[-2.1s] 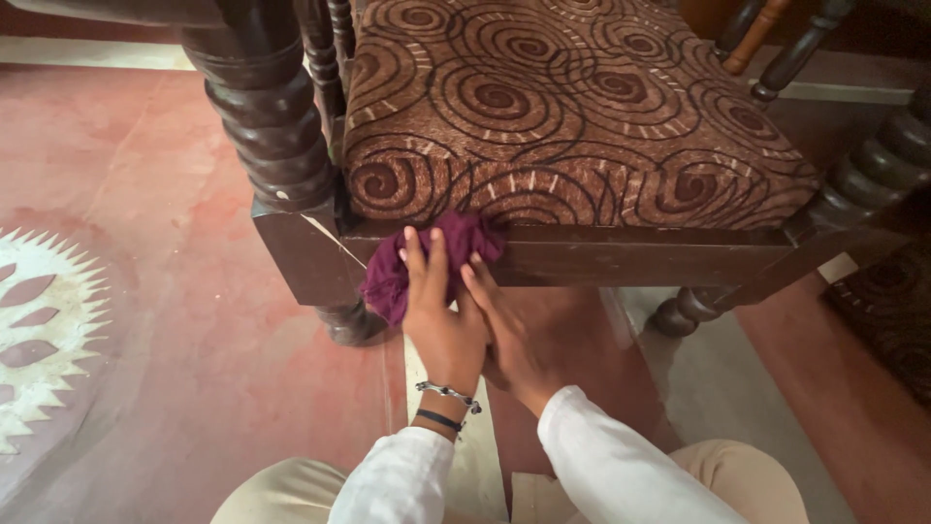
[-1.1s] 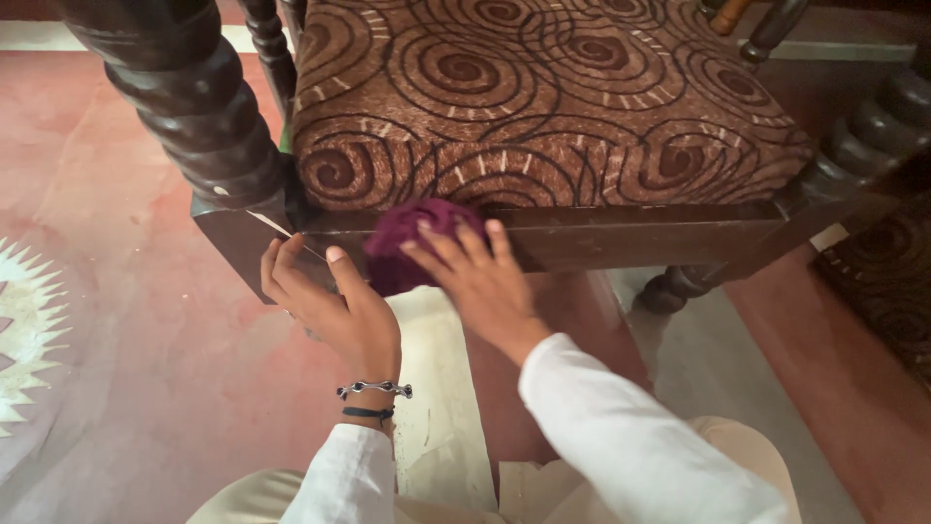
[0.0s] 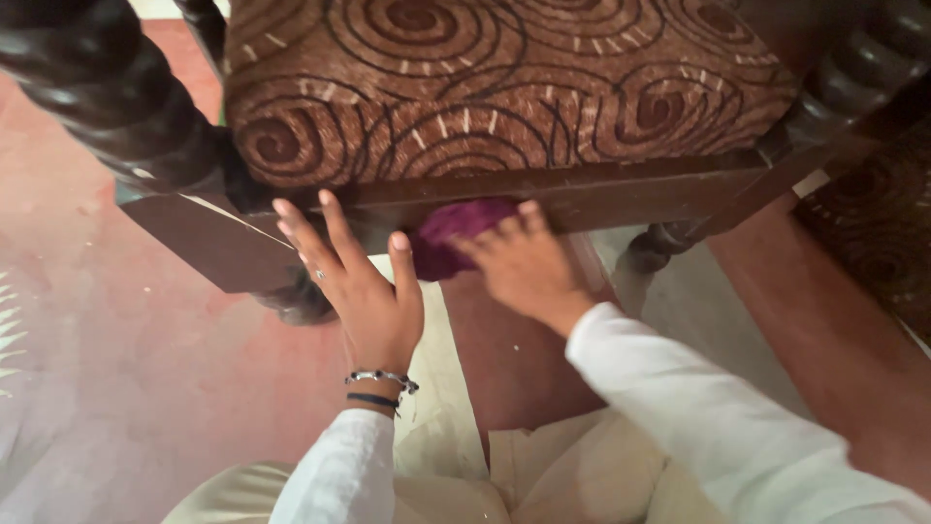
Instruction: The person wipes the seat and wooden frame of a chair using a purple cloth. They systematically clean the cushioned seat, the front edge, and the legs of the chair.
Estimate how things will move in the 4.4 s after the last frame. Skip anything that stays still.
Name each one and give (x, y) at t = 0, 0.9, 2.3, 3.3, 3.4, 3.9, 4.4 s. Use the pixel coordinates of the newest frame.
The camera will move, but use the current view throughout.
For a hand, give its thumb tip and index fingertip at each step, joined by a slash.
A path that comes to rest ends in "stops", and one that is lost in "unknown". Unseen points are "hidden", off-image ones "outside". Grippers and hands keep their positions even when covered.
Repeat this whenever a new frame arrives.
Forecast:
purple cloth: (458, 236) (482, 206) (645, 208) (586, 165) (534, 169) (706, 178) (716, 161)
left hand: (393, 236)/(320, 196) (455, 267)/(405, 215) (509, 247)/(487, 193) (508, 243)/(487, 189) (509, 242)/(489, 189) (655, 229)/(694, 171) (681, 179)/(712, 127)
right hand: (485, 267)/(469, 236) (505, 235)/(480, 184) (582, 226)/(619, 221) (591, 198)/(608, 182) (546, 211)/(560, 183) (710, 210)/(724, 157) (735, 189)/(751, 146)

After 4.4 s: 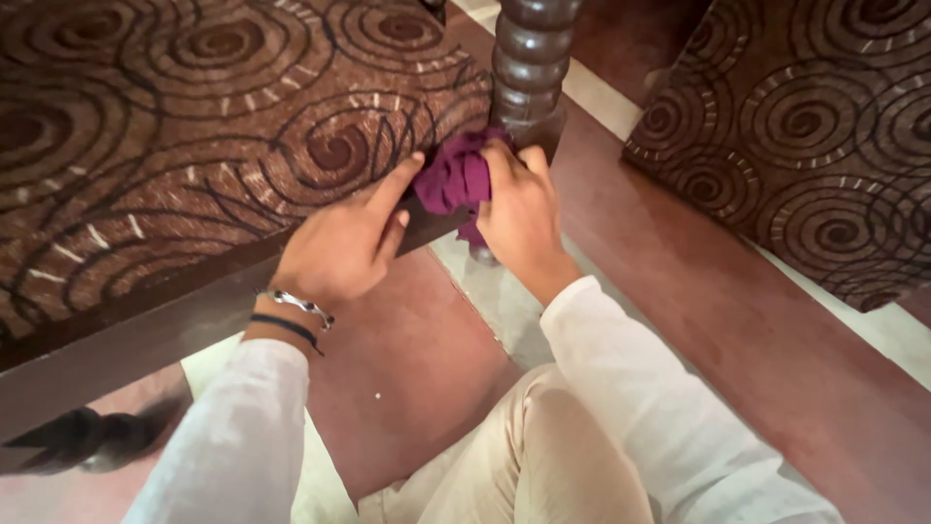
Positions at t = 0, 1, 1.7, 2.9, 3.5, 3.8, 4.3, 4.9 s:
purple cloth: (461, 175) (542, 159) (543, 135) (532, 177) (311, 309) (446, 205) (233, 285) (212, 305)
left hand: (402, 218)/(415, 155) (418, 210)/(421, 187) (430, 228)/(430, 189) (421, 234)/(438, 197) (393, 228)/(421, 191) (333, 281)/(354, 219) (333, 359)/(292, 300) (273, 320)/(221, 297)
right hand: (493, 196)/(485, 153) (516, 155)/(559, 159) (524, 123)/(575, 91) (503, 208)/(539, 167) (341, 343)/(335, 305) (449, 250)/(446, 222) (265, 350)/(238, 301) (329, 274)/(333, 226)

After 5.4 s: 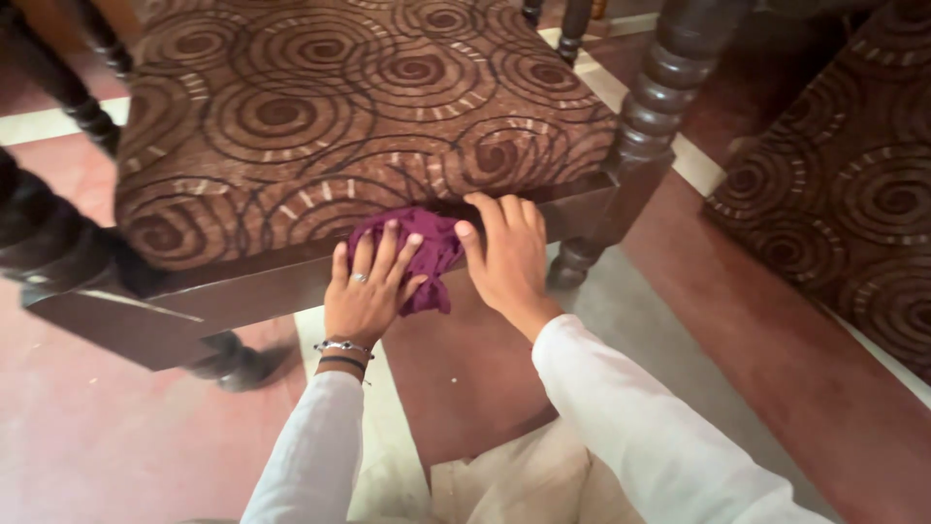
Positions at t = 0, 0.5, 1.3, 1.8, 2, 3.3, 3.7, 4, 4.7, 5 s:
purple cloth: (410, 255) (234, 315) (288, 275) (302, 406) (306, 380) (340, 341) (262, 352) (337, 347) (376, 345) (280, 353)
left hand: (421, 275)/(408, 235) (247, 304)/(198, 320) (308, 297)/(289, 261) (306, 399)/(293, 348) (266, 397)/(251, 372) (316, 332)/(309, 317) (238, 338)/(230, 324) (293, 325)/(296, 308) (333, 319)/(347, 300) (243, 339)/(251, 318)
right hand: (458, 223)/(469, 195) (436, 235)/(448, 210) (421, 249)/(428, 224) (306, 375)/(312, 335) (324, 345)/(328, 340) (374, 264)/(367, 230) (372, 268)/(371, 230) (378, 264)/(371, 231) (377, 265)/(376, 228) (384, 266)/(381, 230)

